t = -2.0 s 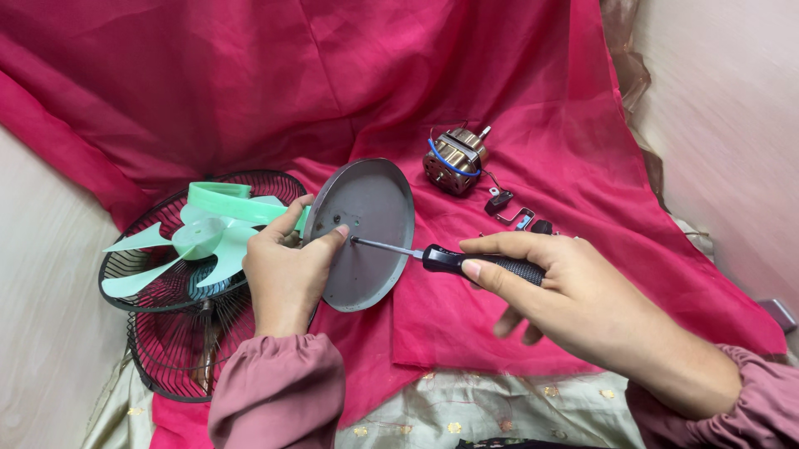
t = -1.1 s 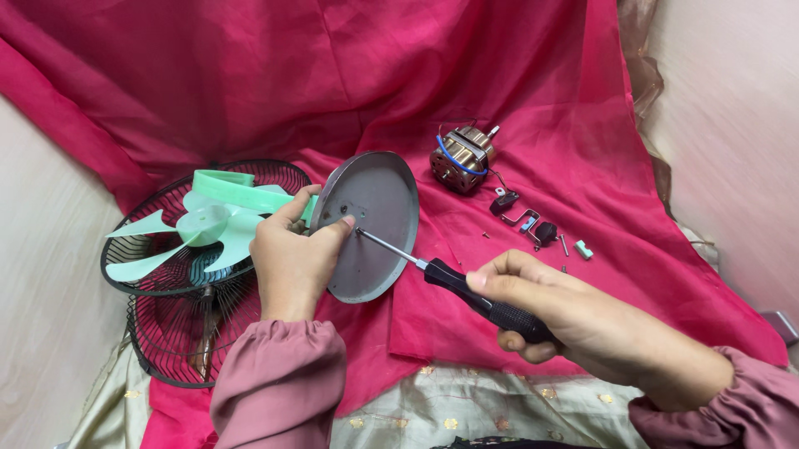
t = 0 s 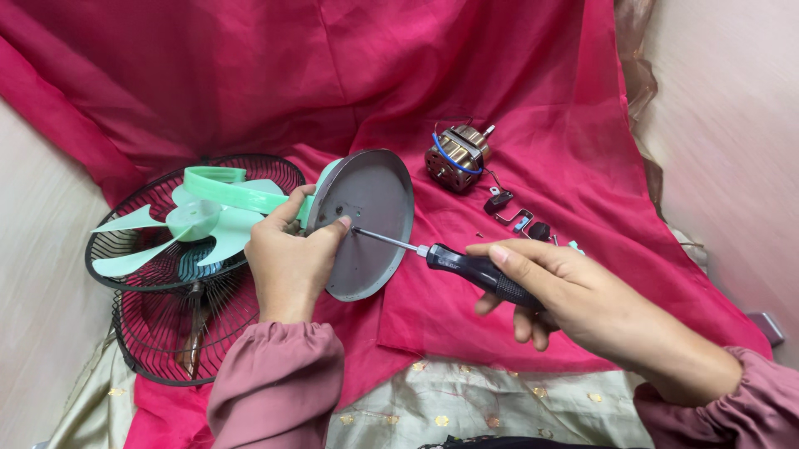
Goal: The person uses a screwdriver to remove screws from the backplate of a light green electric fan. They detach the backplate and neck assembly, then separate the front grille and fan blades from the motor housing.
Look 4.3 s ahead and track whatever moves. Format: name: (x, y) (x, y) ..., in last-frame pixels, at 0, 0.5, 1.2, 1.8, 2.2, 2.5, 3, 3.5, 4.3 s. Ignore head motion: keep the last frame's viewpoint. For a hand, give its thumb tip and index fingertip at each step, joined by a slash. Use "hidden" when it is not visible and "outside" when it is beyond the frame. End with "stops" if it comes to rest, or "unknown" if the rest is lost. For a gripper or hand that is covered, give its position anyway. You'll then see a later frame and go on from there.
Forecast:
black-handled screwdriver: (458, 263) (462, 261) (456, 253) (459, 255) (452, 269) (448, 270) (450, 270) (444, 292) (450, 280)
left hand: (342, 219)/(320, 188) (346, 218)/(308, 183) (351, 233)/(315, 172) (347, 240)/(308, 186) (346, 237)/(303, 182) (350, 239)/(308, 180) stops
right hand: (504, 261)/(472, 254) (493, 281)/(486, 261) (491, 241)/(464, 236) (483, 271)/(477, 238) (474, 302)/(477, 264) (482, 263)/(462, 261) (474, 290)/(463, 270) (467, 334)/(468, 306) (476, 307)/(461, 286)

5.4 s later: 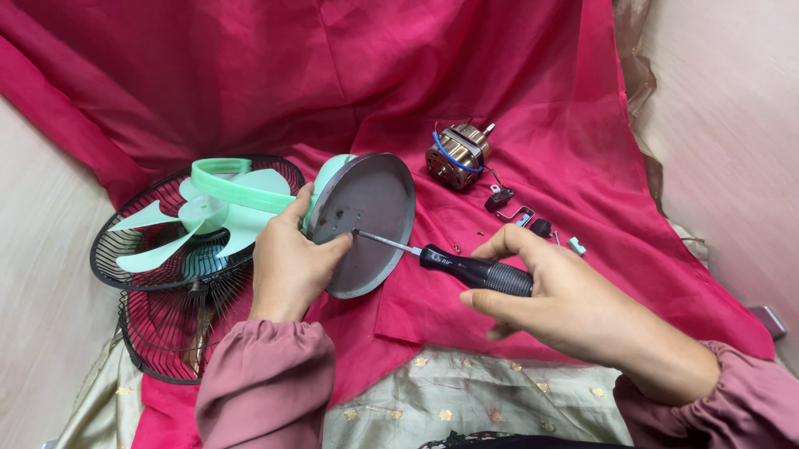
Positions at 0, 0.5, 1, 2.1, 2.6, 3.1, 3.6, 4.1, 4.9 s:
black-handled screwdriver: (449, 264) (447, 275) (452, 261) (455, 247) (459, 241) (453, 239) (457, 237) (451, 247) (453, 260)
right hand: (466, 299)/(475, 266) (451, 309)/(448, 252) (469, 301)/(459, 253) (482, 270)/(503, 209) (497, 245)/(498, 199) (495, 244)/(489, 223) (502, 244)/(501, 225) (489, 277)/(483, 233) (489, 267)/(471, 260)

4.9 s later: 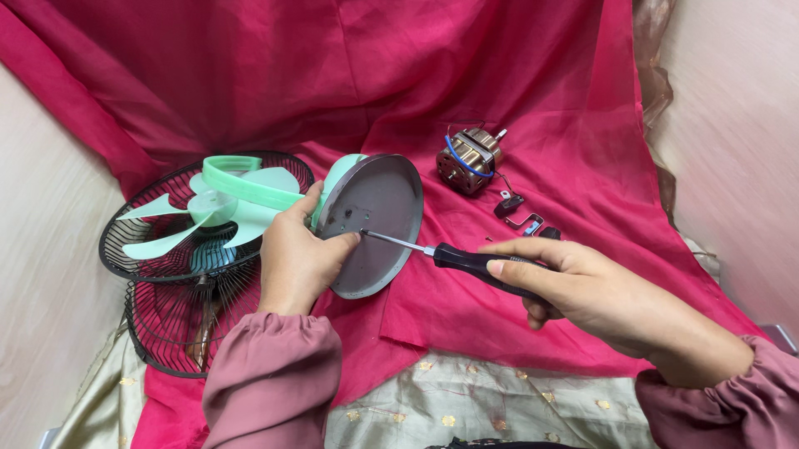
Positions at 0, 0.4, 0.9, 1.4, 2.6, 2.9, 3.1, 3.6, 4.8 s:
black-handled screwdriver: (462, 261) (460, 259) (458, 268) (458, 268) (460, 270) (454, 278) (460, 269) (460, 271) (453, 280)
left hand: (356, 237)/(317, 180) (356, 239)/(316, 182) (356, 237)/(317, 180) (358, 239)/(320, 181) (360, 236)/(320, 179) (359, 238)/(320, 182) (360, 237)/(320, 180) (360, 242)/(320, 184) (358, 246)/(330, 193)
right hand: (499, 269)/(479, 261) (491, 285)/(479, 250) (499, 247)/(485, 292) (475, 291)/(470, 249) (484, 267)/(485, 302) (479, 317)/(493, 305) (495, 262)/(484, 290) (479, 270)/(479, 286) (468, 310)/(472, 262)

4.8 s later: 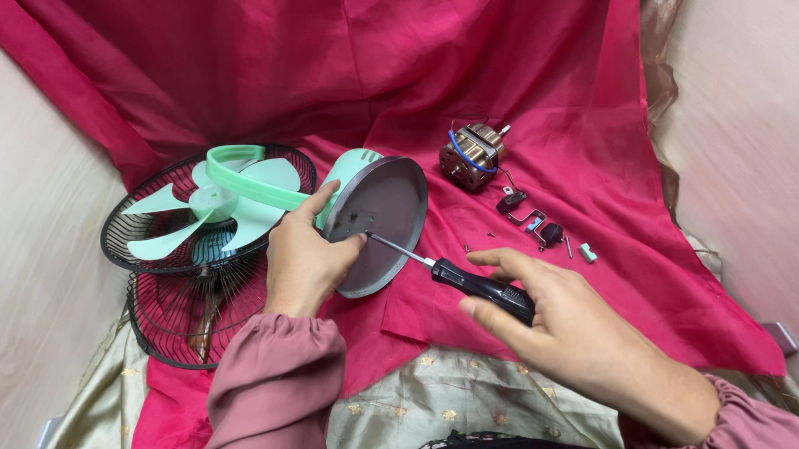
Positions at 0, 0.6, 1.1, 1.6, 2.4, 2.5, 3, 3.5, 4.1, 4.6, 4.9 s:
black-handled screwdriver: (457, 278) (482, 283) (462, 272) (458, 269) (458, 270) (457, 271) (453, 281) (458, 276) (465, 278) (461, 281) (453, 281)
right hand: (472, 310)/(476, 261) (491, 308)/(481, 266) (482, 297)/(464, 259) (481, 300)/(464, 260) (478, 298)/(460, 255) (480, 304)/(463, 258) (497, 286)/(466, 283) (495, 303)/(485, 296) (498, 290)/(489, 294) (486, 317)/(478, 285) (479, 315)/(457, 283)

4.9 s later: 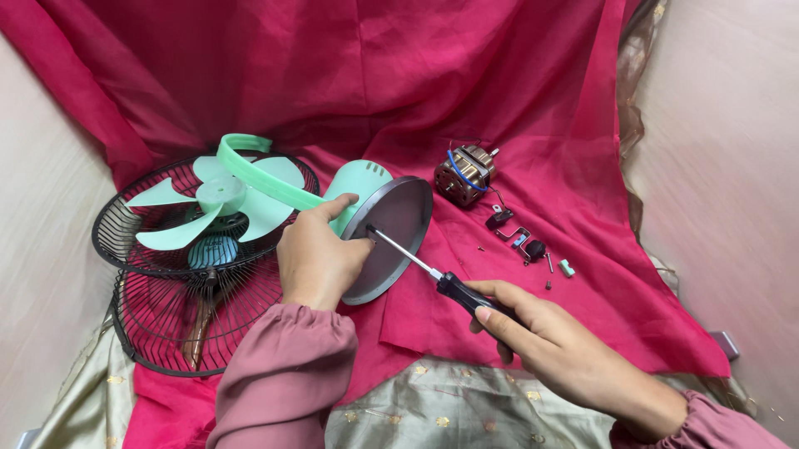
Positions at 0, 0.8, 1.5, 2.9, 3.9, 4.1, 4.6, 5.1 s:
black-handled screwdriver: (454, 289) (456, 297) (459, 296) (460, 290) (463, 296) (451, 307) (457, 299) (454, 295)
right hand: (481, 320)/(456, 292) (472, 345)/(473, 316) (466, 332)/(479, 314) (480, 326)/(487, 309) (478, 326)/(485, 320) (474, 333)/(470, 343) (481, 340)/(480, 332) (502, 301)/(466, 325)

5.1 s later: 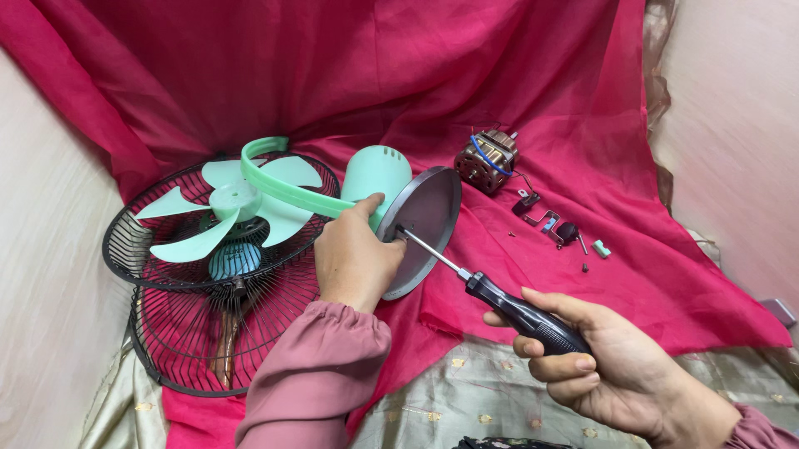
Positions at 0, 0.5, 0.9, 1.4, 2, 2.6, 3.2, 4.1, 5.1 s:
black-handled screwdriver: (491, 293) (503, 281) (496, 289) (500, 283) (499, 283) (498, 288) (499, 290) (492, 299) (493, 296)
right hand: (542, 296)/(508, 324) (530, 308)/(529, 271) (528, 329)/(523, 302) (549, 280)/(527, 288) (525, 312)/(519, 292) (517, 327)/(528, 318) (532, 348)/(522, 295) (513, 336)/(493, 287) (505, 332)/(512, 308)

